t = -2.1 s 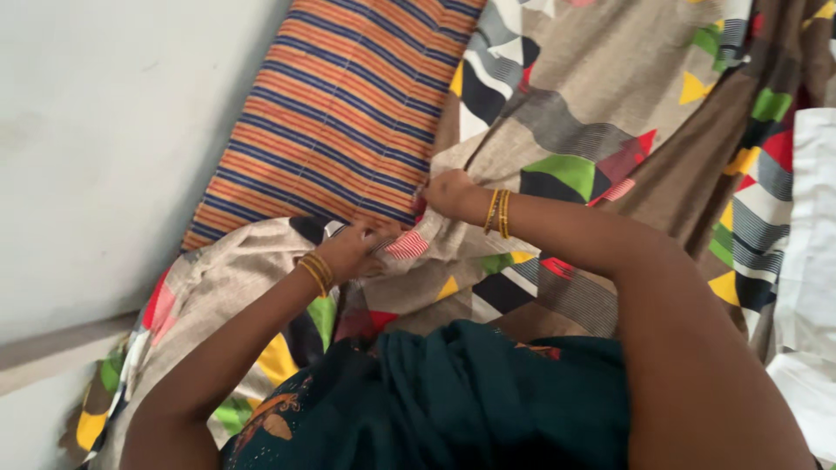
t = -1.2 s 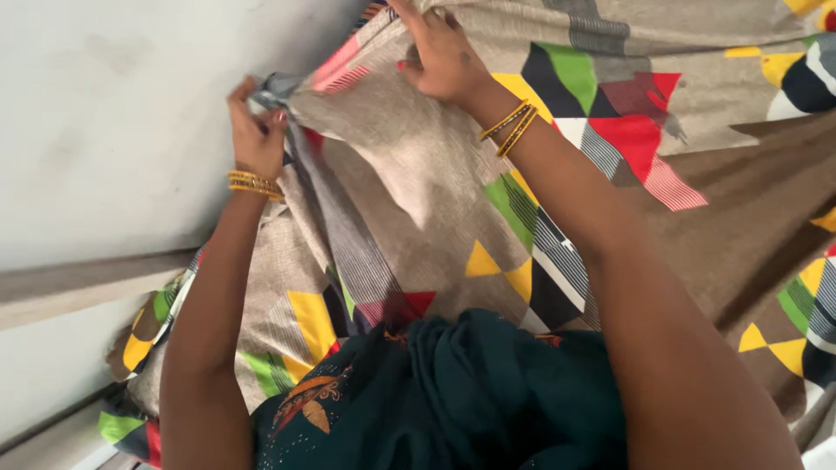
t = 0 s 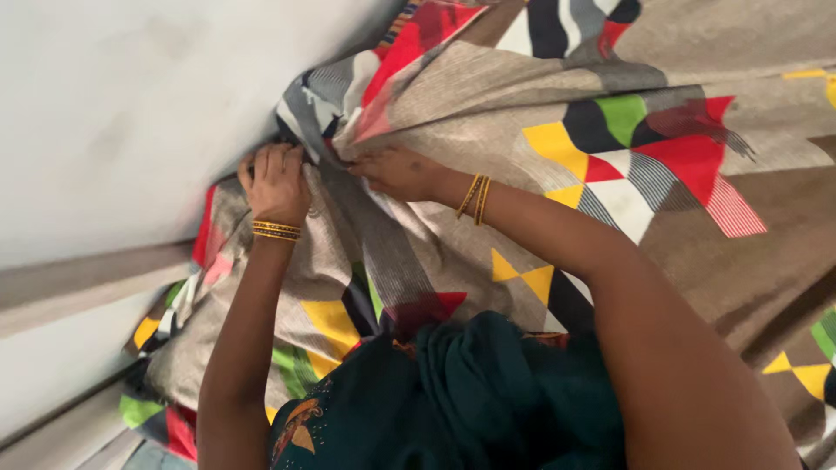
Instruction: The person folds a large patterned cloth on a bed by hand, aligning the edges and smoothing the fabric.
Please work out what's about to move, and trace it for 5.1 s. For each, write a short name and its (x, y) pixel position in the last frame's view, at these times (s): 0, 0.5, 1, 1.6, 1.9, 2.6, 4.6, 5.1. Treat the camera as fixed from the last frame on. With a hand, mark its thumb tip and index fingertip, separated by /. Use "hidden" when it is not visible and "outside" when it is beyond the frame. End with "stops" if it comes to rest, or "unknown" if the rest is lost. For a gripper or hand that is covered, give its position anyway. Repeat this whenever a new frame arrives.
brown geometric patterned bedsheet: (549, 183) (519, 273) (526, 270) (560, 212) (534, 240) (483, 246) (509, 138) (500, 148)
left hand: (298, 169)/(297, 150) (372, 176)/(360, 140) (310, 133)/(302, 129) (342, 168)/(319, 133) (329, 166)/(320, 146) (309, 157)/(306, 128) (325, 109)/(309, 61) (326, 129)/(299, 93)
right hand: (370, 187)/(348, 171) (460, 148)/(459, 107) (406, 96)/(392, 77) (428, 184)/(442, 141) (398, 177)/(422, 135) (391, 206)/(377, 193) unknown

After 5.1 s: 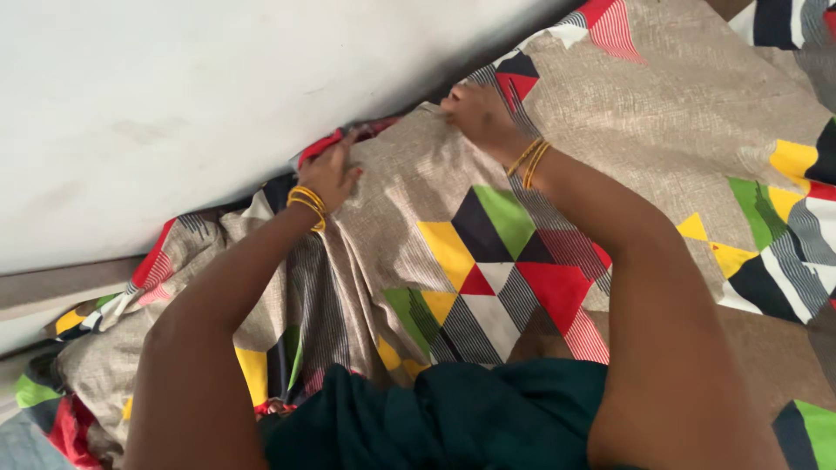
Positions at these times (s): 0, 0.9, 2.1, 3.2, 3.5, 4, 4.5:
brown geometric patterned bedsheet: (509, 248) (565, 259) (640, 305) (671, 250) (746, 212) (772, 233) (762, 215)
left hand: (361, 171)/(350, 130) (469, 176)/(494, 159) (497, 153)/(506, 112) (533, 157)/(577, 164) (531, 149)/(575, 167) (572, 148)/(584, 145) outside
right hand: (451, 115)/(450, 109) (557, 63)/(561, 68) (581, 202)/(577, 165) (640, 127)/(652, 98) (631, 127)/(640, 100) stops

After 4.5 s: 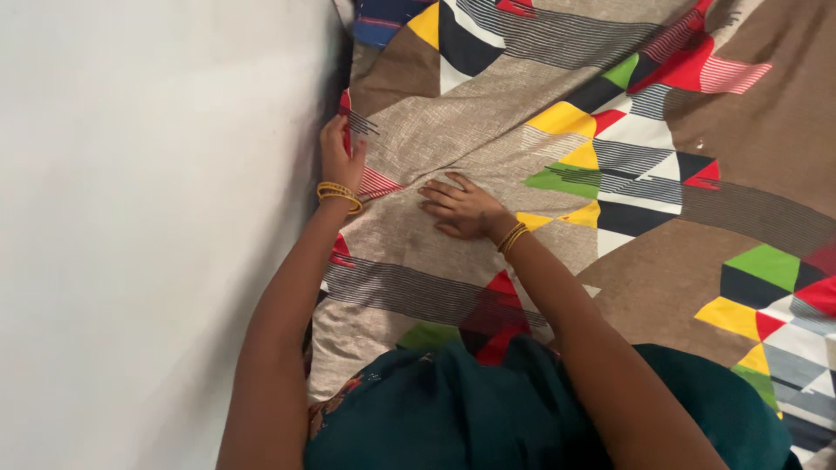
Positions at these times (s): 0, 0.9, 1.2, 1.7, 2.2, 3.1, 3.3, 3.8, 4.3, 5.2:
brown geometric patterned bedsheet: (575, 209) (594, 201) (584, 210) (587, 219) (589, 215) (621, 189) (632, 163) (632, 65) (606, 115) (599, 97)
left hand: (363, 140)/(343, 114) (325, 102)/(323, 97) (335, 114)/(335, 95) (413, 145)/(388, 109) (436, 182)/(416, 154) (435, 179)/(419, 149) (443, 180)/(418, 145) (448, 196)/(416, 155) (442, 169)/(413, 145) (449, 137)/(426, 120)
right hand: (439, 228)/(424, 206) (423, 223)/(418, 200) (411, 182)/(414, 154) (413, 178)/(406, 164) (439, 192)/(436, 163) (435, 176)/(424, 152) (440, 174)/(427, 157) (475, 186)/(438, 178) (468, 105)/(460, 101) (445, 52)/(431, 30)

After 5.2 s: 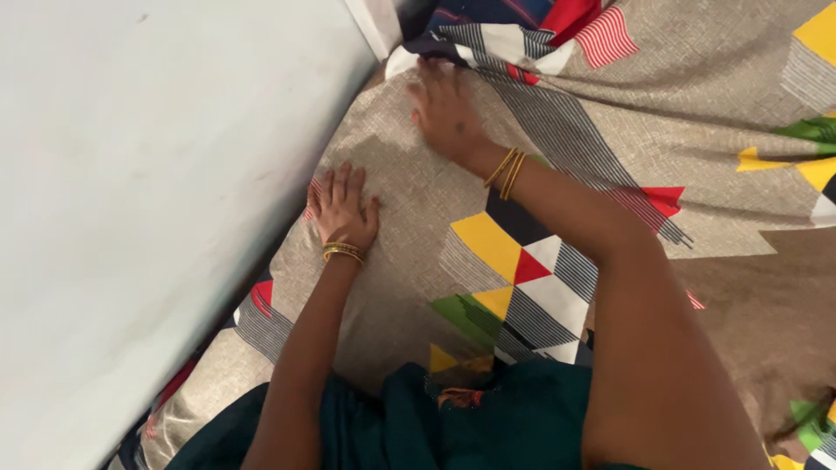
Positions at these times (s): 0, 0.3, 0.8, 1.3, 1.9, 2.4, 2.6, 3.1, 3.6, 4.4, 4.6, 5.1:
brown geometric patterned bedsheet: (536, 248) (560, 205) (576, 248) (603, 251) (628, 174) (659, 194) (684, 202) (696, 180) (681, 203) (708, 188) (714, 193) (714, 198)
left hand: (375, 200)/(361, 169) (373, 197)/(361, 168) (372, 193)/(359, 167) (486, 199)/(446, 129) (483, 202)/(443, 133) (480, 200)/(440, 132) (501, 178)/(462, 116) (546, 177)/(532, 83) (540, 181)/(522, 99) (538, 181)/(533, 92) (544, 175)/(533, 81) (501, 152)/(525, 96)
right hand: (414, 115)/(412, 86) (416, 243)/(400, 212) (461, 145)/(451, 110) (474, 141)/(462, 110) (477, 137)/(464, 111) (537, 150)/(525, 129) (607, 132)/(607, 112) (593, 33)/(603, 29) (527, 15)/outside (626, 152)/(641, 113) (618, 154)/(640, 110) (607, 193)/(623, 109)

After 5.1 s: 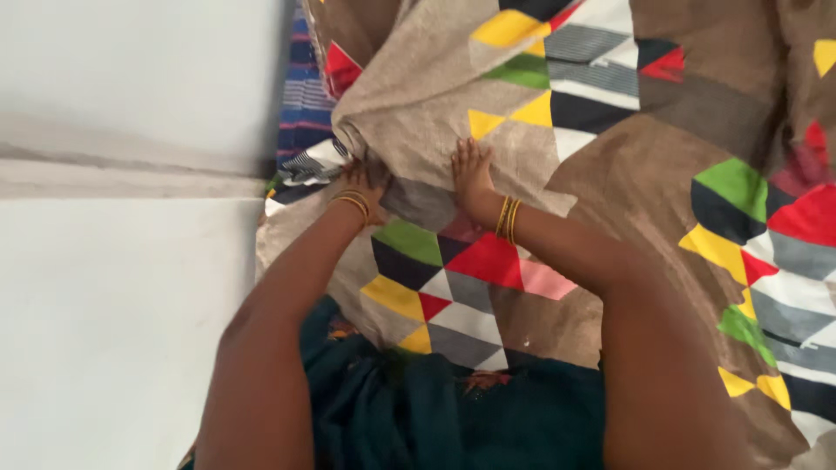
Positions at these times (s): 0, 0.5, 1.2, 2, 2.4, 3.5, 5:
brown geometric patterned bedsheet: (562, 189) (568, 184) (529, 190) (501, 108) (458, 85) (464, 130) (448, 144)
left hand: (389, 223)/(389, 173) (379, 217)/(394, 184) (381, 221)/(399, 188) (373, 226)/(380, 197) (325, 171)/(312, 149) (309, 170)/(302, 161) (309, 158)/(297, 154)
right hand: (475, 223)/(453, 157) (468, 207)/(457, 159) (464, 196)/(464, 165) (475, 220)/(472, 176) (402, 156)/(412, 145) (347, 75)/(349, 68) (318, 33)/(315, 23)

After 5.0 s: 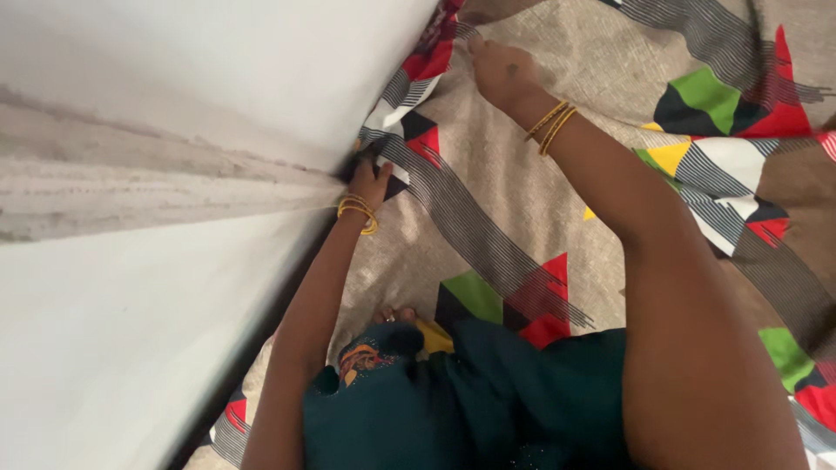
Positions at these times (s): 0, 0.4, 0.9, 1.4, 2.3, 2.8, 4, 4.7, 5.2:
brown geometric patterned bedsheet: (549, 215) (592, 189) (617, 250) (592, 269) (593, 248) (634, 182) (670, 137) (630, 158) (609, 152)
left hand: (390, 165)/(374, 153) (423, 180)/(427, 153) (458, 216)/(477, 203) (455, 213)/(477, 201) (453, 214)/(475, 200) (453, 227)/(475, 204) (480, 108)/(485, 99) (439, 87)/(432, 81) (459, 93)/(457, 48)
right hand: (478, 62)/(477, 49) (498, 182)/(483, 166) (609, 181)/(599, 147) (554, 238)/(564, 183) (560, 240)/(555, 192) (573, 252)/(554, 206) (574, 175)/(571, 172) (552, 91)/(559, 82) (589, 1)/outside

